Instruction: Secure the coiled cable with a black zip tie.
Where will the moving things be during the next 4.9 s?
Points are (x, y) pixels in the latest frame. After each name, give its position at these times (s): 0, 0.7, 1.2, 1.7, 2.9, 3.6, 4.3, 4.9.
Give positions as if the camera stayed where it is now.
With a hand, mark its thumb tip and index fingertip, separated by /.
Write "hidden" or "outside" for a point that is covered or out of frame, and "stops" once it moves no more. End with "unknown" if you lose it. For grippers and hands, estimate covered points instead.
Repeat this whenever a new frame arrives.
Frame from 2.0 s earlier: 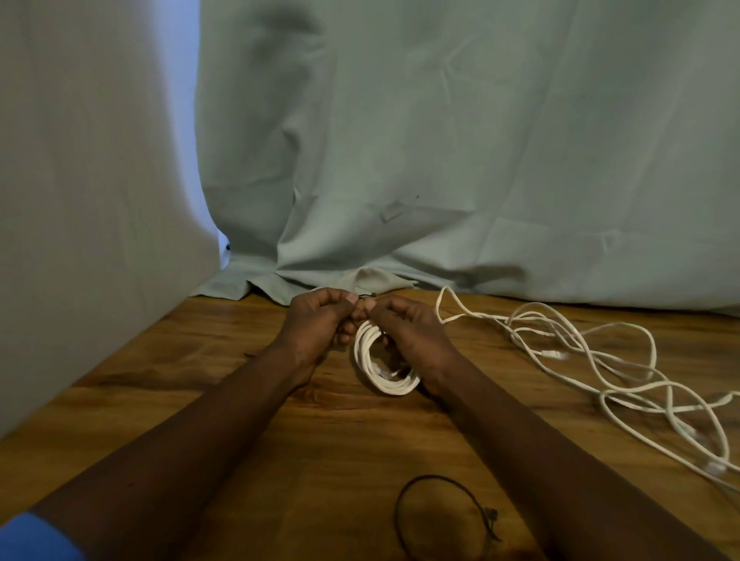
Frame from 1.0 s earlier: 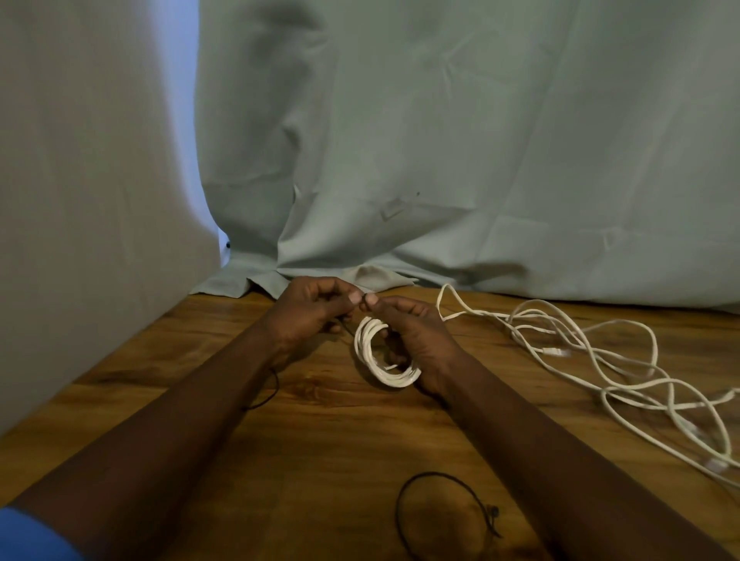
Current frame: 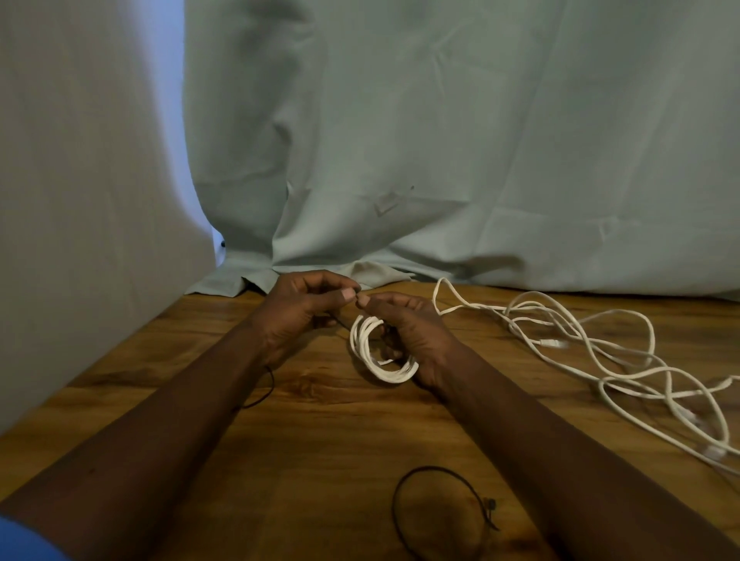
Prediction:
coiled white cable: (380, 349) (380, 351) (380, 352) (375, 355) (367, 360) (378, 353) (399, 335) (389, 332)
black zip tie: (347, 317) (354, 312) (357, 307) (353, 309) (307, 299) (364, 309) (399, 298) (391, 300)
left hand: (354, 296)/(357, 291) (353, 309)/(356, 299) (352, 299)/(355, 298) (348, 296)/(351, 298) (235, 261)/(247, 255) (297, 270)/(272, 251) (395, 330)/(399, 303) (395, 323)/(388, 291)
right hand: (358, 300)/(360, 307) (362, 299)/(356, 311) (357, 299)/(356, 313) (354, 301)/(354, 313) (339, 331)/(346, 335) (364, 317)/(367, 322) (398, 280)/(404, 297) (395, 276)/(388, 312)

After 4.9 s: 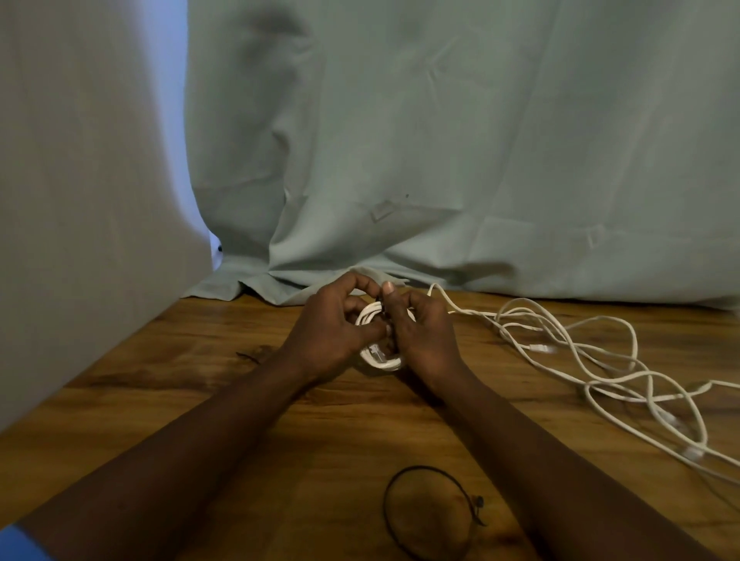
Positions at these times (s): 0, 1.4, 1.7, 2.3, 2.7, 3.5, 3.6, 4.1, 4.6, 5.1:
coiled white cable: (382, 337) (378, 342) (388, 340) (369, 330) (364, 336) (380, 342) (383, 344) (385, 346) (375, 341) (366, 339)
black zip tie: (384, 305) (377, 309) (387, 310) (376, 307) (371, 305) (384, 309) (388, 311) (385, 315) (370, 310) (362, 309)
left hand: (387, 327)/(380, 296) (375, 297)/(373, 297) (384, 296)/(394, 303) (368, 301)/(369, 298) (368, 304)/(365, 302) (382, 326)/(382, 305) (387, 328)/(383, 294) (393, 330)/(390, 306) (381, 321)/(366, 304) (373, 329)/(356, 318)
right hand: (388, 282)/(381, 317) (385, 282)/(386, 309) (391, 285)/(401, 302) (388, 309)/(374, 294) (382, 303)/(378, 297) (391, 301)/(386, 307) (389, 300)/(386, 308) (385, 300)/(378, 314) (376, 319)/(376, 311) (362, 339)/(366, 323)

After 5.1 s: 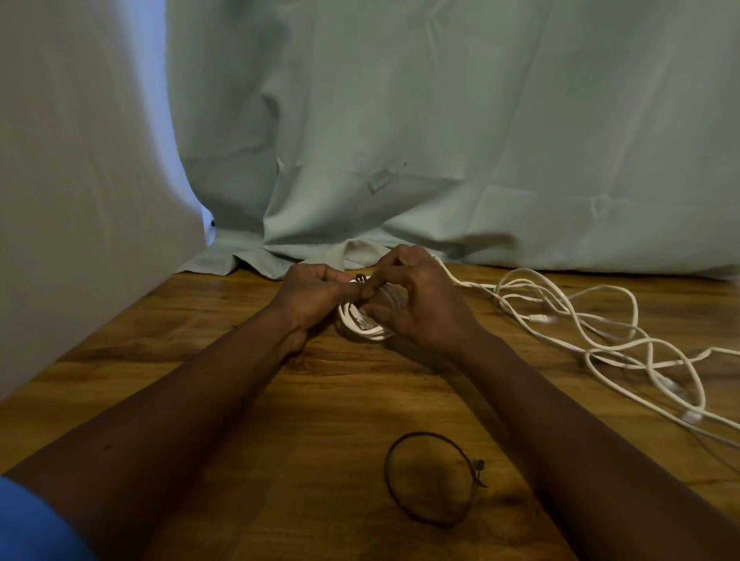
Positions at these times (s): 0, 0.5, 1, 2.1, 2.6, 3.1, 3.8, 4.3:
coiled white cable: (365, 310) (364, 306) (375, 313) (371, 281) (372, 272) (369, 265) (364, 271) (363, 255)
black zip tie: (361, 280) (363, 277) hidden (380, 248) (383, 244) (383, 246) (376, 251) (377, 252)
left hand: (372, 300)/(355, 289) (370, 286)/(357, 286) (386, 282)/(386, 259) (369, 253)/(373, 241) (380, 254)/(383, 244) (381, 253)/(376, 255) (365, 255)/(365, 245) (369, 262)/(372, 255)
right hand: (361, 310)/(365, 294) (364, 295)/(373, 295) (389, 263)/(387, 273) (372, 272)/(374, 255) (375, 268)/(379, 255) (377, 268)/(381, 256) (371, 272)/(387, 239) (373, 272)/(379, 249)

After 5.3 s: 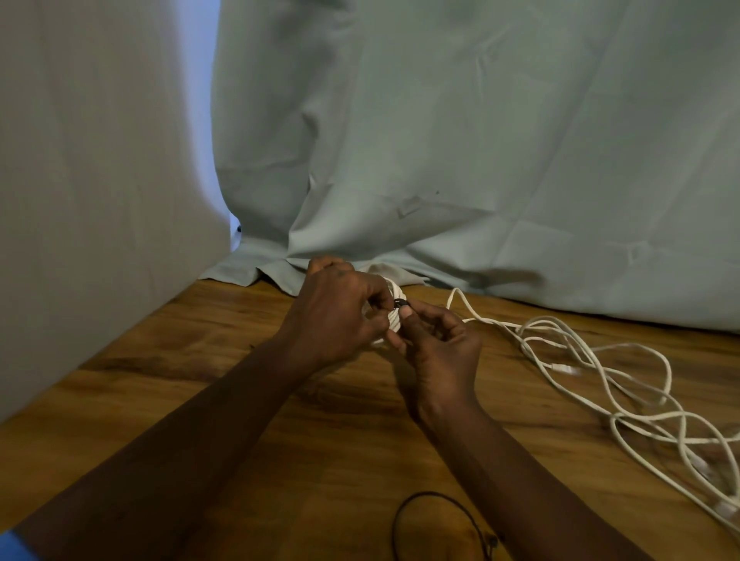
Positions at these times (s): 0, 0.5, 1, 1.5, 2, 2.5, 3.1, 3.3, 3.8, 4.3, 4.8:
coiled white cable: (388, 310) (383, 319) (385, 317) (385, 310) (389, 299) (385, 313) (388, 322) (388, 325) (397, 336) (391, 342) (394, 344)
left hand: (391, 317)/(391, 310) (382, 314)/(386, 302) (381, 319)/(384, 303) (389, 316)/(390, 310) (388, 311)/(393, 304) (387, 311)/(390, 295) (387, 311)/(389, 298) (386, 308)/(392, 298) (398, 330)/(398, 322) (386, 317)/(384, 334) (397, 324)/(406, 296)

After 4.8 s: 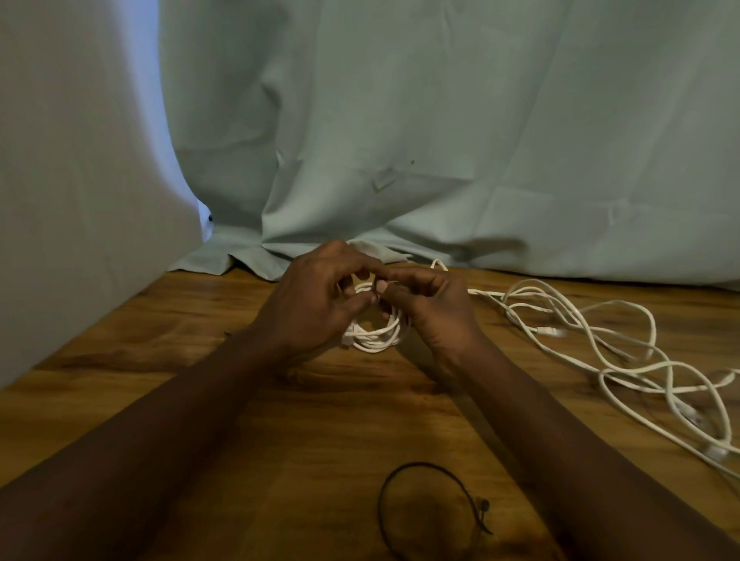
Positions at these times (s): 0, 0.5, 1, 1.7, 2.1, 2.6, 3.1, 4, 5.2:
coiled white cable: (375, 318) (364, 318) (372, 325) (376, 325) (370, 321) (367, 310) (362, 319) (384, 333) (376, 323)
black zip tie: (375, 286) (356, 270) (368, 279) (370, 290) (372, 291) (370, 275) (365, 281) (375, 299) (367, 288)
left hand: (376, 297)/(383, 267) (347, 251)/(348, 260) (373, 265)/(373, 252) (367, 294)/(367, 285) (358, 283)/(357, 283) (362, 270)/(355, 272) (365, 290)/(349, 280) (371, 300)/(371, 289) (368, 297)/(360, 281)
right hand: (383, 289)/(379, 278) (375, 288)/(370, 274) (377, 292)/(368, 279) (378, 289)/(372, 287) (377, 302)/(365, 286) (366, 289)/(368, 269) (371, 295)/(362, 277) (381, 298)/(368, 299) (365, 305)/(368, 284)

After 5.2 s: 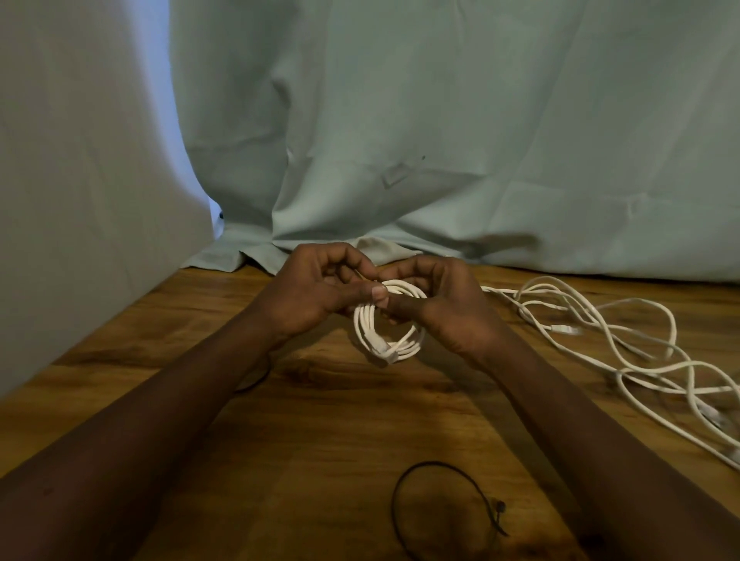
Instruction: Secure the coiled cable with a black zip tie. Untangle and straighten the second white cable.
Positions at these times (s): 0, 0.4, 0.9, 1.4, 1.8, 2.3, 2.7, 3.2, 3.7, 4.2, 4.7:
coiled white cable: (388, 320) (381, 320) (388, 322) (383, 326) (377, 328) (359, 316) (366, 303) (363, 315) (384, 304) (390, 313) (390, 313)
black zip tie: (379, 286) (378, 287) (376, 288) (379, 290) (374, 295) (366, 292) (361, 289) hidden hidden hidden (387, 295)
loose white cable: (582, 311) (582, 311) (582, 311) (582, 311) (582, 311) (582, 311) (582, 311) (582, 311) (582, 311) (632, 338) (588, 218)
left hand: (380, 295)/(372, 278) (378, 278)/(367, 287) (365, 292)/(366, 280) (382, 295)/(379, 279) (384, 305)/(375, 293) (370, 278)/(358, 299) (364, 272)/(375, 288) (365, 276)/(357, 296) (391, 276)/(377, 260) (437, 312)/(425, 277) (571, 358)/(534, 202)
right hand: (377, 302)/(380, 281) (371, 303)/(371, 280) (377, 302)/(378, 282) (385, 313)/(377, 290) (381, 316)/(386, 272) (384, 314)/(362, 289) (375, 306)/(369, 291) (396, 290)/(378, 299) (401, 287)/(402, 291) (495, 281)/(507, 266) (659, 218)/(638, 250)

